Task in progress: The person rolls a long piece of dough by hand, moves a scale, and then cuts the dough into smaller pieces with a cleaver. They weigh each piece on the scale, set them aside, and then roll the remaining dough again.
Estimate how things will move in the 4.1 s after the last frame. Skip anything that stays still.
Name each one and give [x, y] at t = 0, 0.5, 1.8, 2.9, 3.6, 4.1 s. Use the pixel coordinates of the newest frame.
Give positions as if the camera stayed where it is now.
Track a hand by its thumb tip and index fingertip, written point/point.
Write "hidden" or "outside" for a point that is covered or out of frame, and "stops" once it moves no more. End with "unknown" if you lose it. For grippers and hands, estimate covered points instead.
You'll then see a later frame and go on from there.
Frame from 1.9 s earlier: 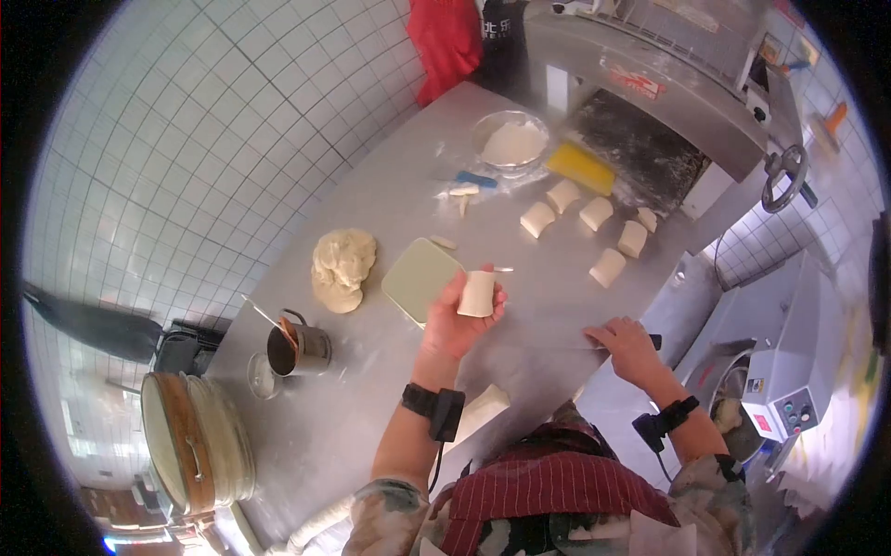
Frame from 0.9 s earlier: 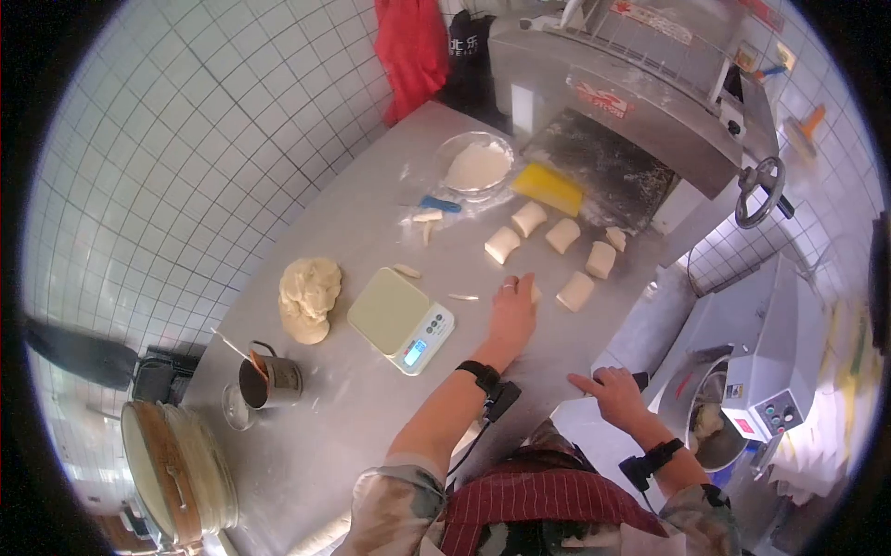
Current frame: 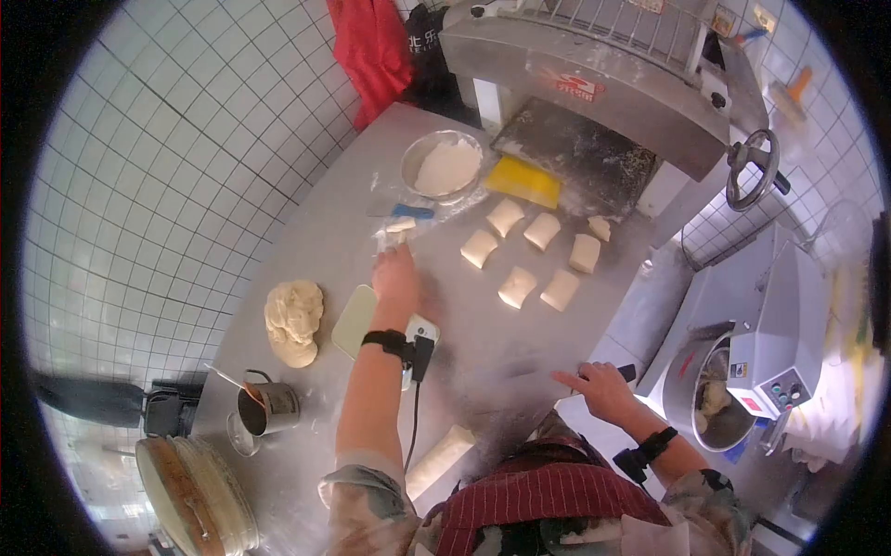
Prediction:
steel cleaver: [529, 385] [531, 389] [449, 470] [493, 396] [515, 372] [541, 352]
long dough roll: [429, 468] [429, 468] [352, 537] [339, 550] stops
cut dough piece: [517, 286] [522, 281] [430, 281] stops
cut dough piece: hidden hidden [455, 441] [423, 388] [368, 340] [375, 319]
left hand: [408, 268]/[403, 252] [522, 293]/[512, 265] [430, 468]/[422, 456] [427, 404]/[413, 380] [350, 358]/[326, 338] [392, 329]/[356, 304]
right hand: [589, 389]/[557, 374] [587, 387]/[555, 373] [487, 510]/[484, 489] [520, 456]/[526, 433] [555, 420]/[554, 398] [585, 396]/[581, 377]

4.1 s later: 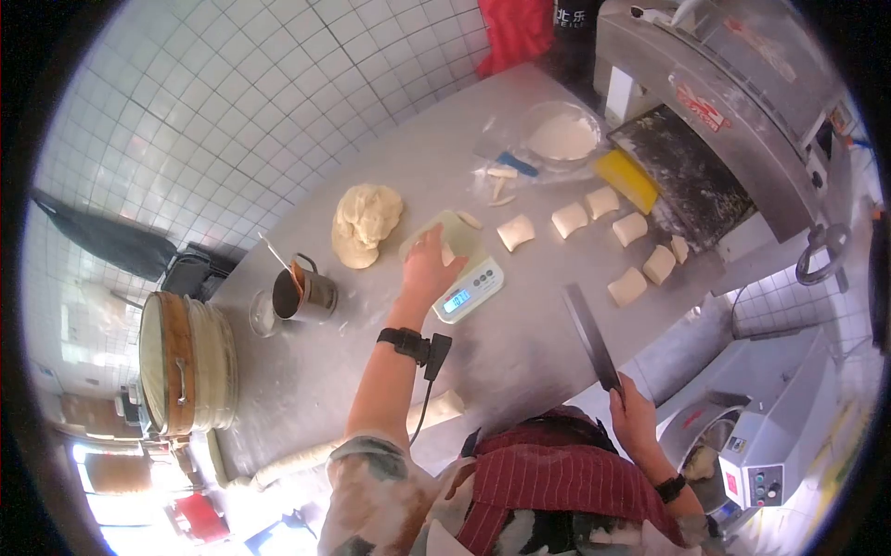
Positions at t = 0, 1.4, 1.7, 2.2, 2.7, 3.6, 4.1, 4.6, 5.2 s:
steel cleaver: [592, 336] [652, 316] [599, 349] [428, 420] [422, 433] [534, 383] [566, 366] [576, 346] [591, 343]
cut dough piece: [451, 246] [608, 251] [600, 253] stops
cut dough piece: hidden hidden hidden [449, 404] [449, 404] [446, 316] [439, 257] [441, 254] [461, 251]
left hand: [465, 260]/[438, 225] [614, 263]/[611, 229] [516, 307]/[516, 285] [407, 418]/[408, 406] [410, 422]/[408, 410] [450, 331]/[440, 305] [411, 270]/[393, 239] [430, 257]/[407, 233] [474, 269]/[464, 239]
right hand: [614, 394]/[617, 374] [664, 377]/[667, 361] [615, 412]/[621, 392] [455, 476]/[458, 455] [438, 488]/[444, 468] [532, 447]/[545, 431] [575, 427]/[583, 411] [597, 405]/[601, 385] [610, 399]/[614, 382]

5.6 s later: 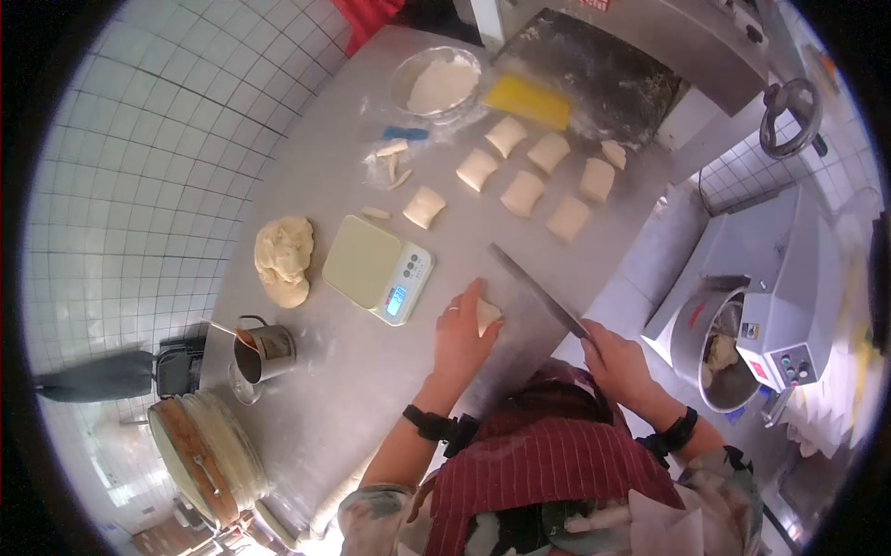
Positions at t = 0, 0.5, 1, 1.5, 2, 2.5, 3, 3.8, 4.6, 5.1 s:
steel cleaver: [537, 291] [499, 320] [497, 320] [495, 321] [515, 303] [503, 320] [497, 337] [494, 324] [561, 261] [546, 270]
cut dough piece: [483, 314] [484, 316] [485, 315] [485, 317] [488, 312] [470, 323] [484, 335] [486, 332] [369, 266] [364, 267]
thin dough sliver: hidden hidden hidden hidden hidden hidden [494, 312] [494, 312] [494, 312] [501, 279]
left hand: [497, 321]/[478, 284] [486, 337]/[476, 314] [483, 333]/[478, 312] [484, 336]/[478, 314] [496, 316]/[480, 293] [456, 322]/[447, 307] [473, 349]/[458, 324] [477, 339]/[468, 316] [362, 257]/[352, 248] [499, 294]/[507, 273]
right hand: [588, 346]/[584, 324] [569, 375]/[558, 345] [569, 378]/[552, 344] [565, 378]/[550, 342] [577, 369]/[567, 336] [570, 374]/[555, 344] [573, 379]/[554, 348] [565, 366]/[552, 340] [600, 325]/[599, 305] [586, 329]/[587, 307]

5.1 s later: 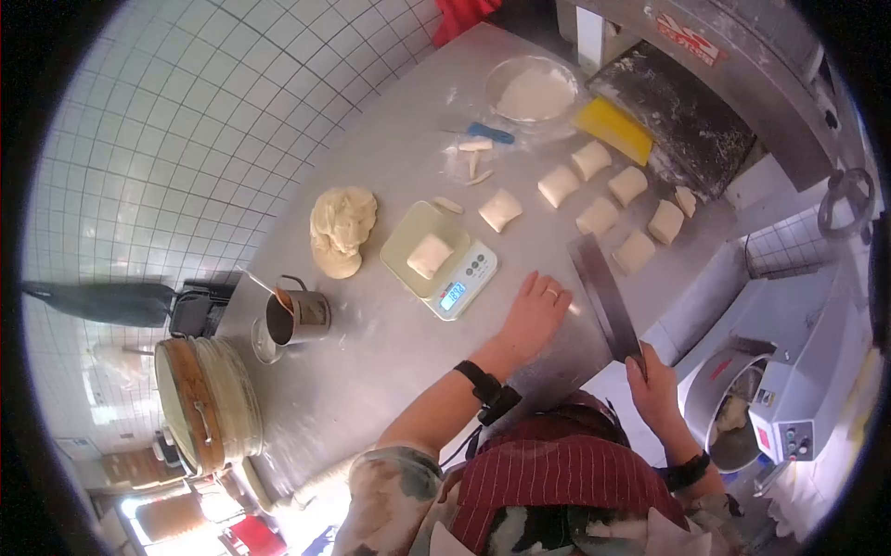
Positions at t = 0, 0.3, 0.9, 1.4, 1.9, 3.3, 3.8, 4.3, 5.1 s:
steel cleaver: [606, 297] [616, 296] [642, 294] [666, 326] [463, 414] [450, 412] [544, 391] [573, 363] [590, 348]
long dough roll: [317, 486] [317, 486] [317, 486] [312, 499] [307, 510] [300, 506] stops
cut dough piece: [429, 256] [443, 256] [473, 256] [604, 285] stops
cut dough piece: hidden hidden hidden hidden hidden [437, 415] [435, 254] [421, 266] [499, 327]
thin dough sliver: [560, 297] [455, 167] [463, 155] stops
left hand: [556, 312]/[568, 293] [463, 189]/[469, 173] [481, 271]/[464, 237] [600, 305]/[591, 265] [412, 411]/[409, 394] [438, 429]/[430, 405] [435, 269]/[419, 238] [396, 290]/[372, 263] [506, 320]/[497, 298]
right hand: [631, 362]/[635, 342] [636, 361]/[641, 343] [657, 365]/[661, 348] [664, 401]/[673, 381] [493, 472]/[498, 452] [463, 471]/[475, 451] [548, 457]/[559, 437] [589, 429]/[596, 406] [613, 412]/[619, 392]

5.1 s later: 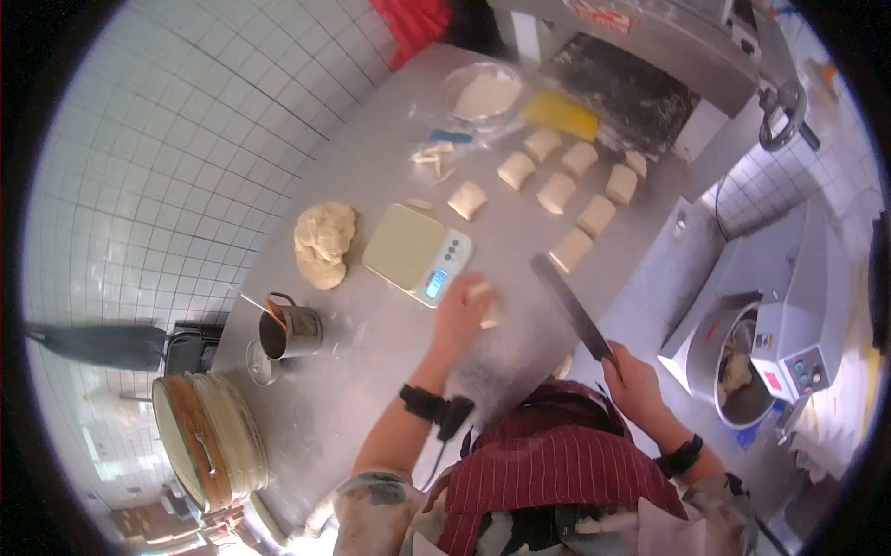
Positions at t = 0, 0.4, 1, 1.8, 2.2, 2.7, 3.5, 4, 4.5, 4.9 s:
steel cleaver: [571, 306] [525, 339] [525, 343] [585, 274] [582, 283] [582, 283] [621, 262] [493, 332] [383, 365] [383, 365]
long dough roll: [320, 520] [320, 520] [320, 520] [320, 520] [320, 520] [320, 520] [320, 520] [320, 520] [309, 508] [299, 520]
cut dough piece: [482, 304] [523, 346] [519, 341] [466, 277] [400, 245] [396, 247] [524, 220] [526, 230] stops
thin dough sliver: hidden hidden [526, 302] [526, 302] [526, 302] [439, 172] [426, 185] [426, 185] hidden hidden
left hand: [487, 295]/[476, 278] [504, 343]/[497, 333] [507, 338]/[497, 323] [473, 278]/[455, 258] [441, 260]/[439, 249] [459, 186]/[452, 175] [540, 234]/[527, 199] [401, 339]/[388, 319] [322, 461]/[308, 453] [350, 485]/[338, 471]
right hand: [608, 364]/[609, 343] [592, 386]/[583, 365] [594, 384]/[582, 357] [617, 334]/[617, 316] [613, 342]/[614, 322] [611, 340]/[611, 323] [635, 326]/[637, 314] [549, 379]/[535, 358] [374, 402]/[363, 387] [408, 450]/[392, 429]

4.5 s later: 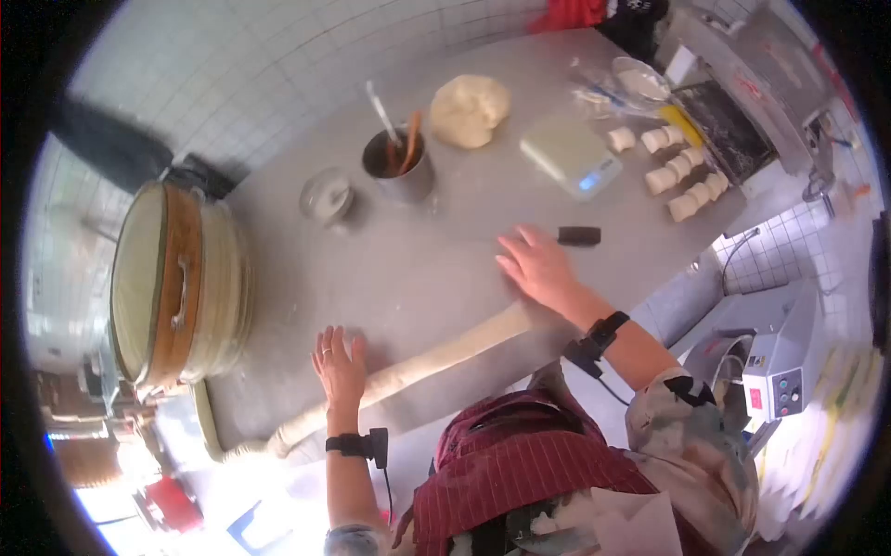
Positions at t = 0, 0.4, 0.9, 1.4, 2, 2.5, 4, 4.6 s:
long dough roll: [390, 381] [283, 421] [258, 433] [259, 431] [289, 427] [272, 445] [234, 431] [245, 448]
left hand: [357, 343]/[338, 328] [384, 384]/[371, 363] [278, 426]/[262, 415] [313, 438]/[293, 412] [350, 432]/[336, 405] [312, 451]/[296, 434] [243, 407]/[237, 396] [222, 434]/[203, 442]
right hand: [510, 262]/[504, 241] [490, 346]/[487, 313] [489, 374]/[476, 352] [459, 372]/[443, 335] [572, 309]/[559, 275] [449, 365]/[435, 339] [301, 371]/[292, 343] [334, 422]/[315, 398]

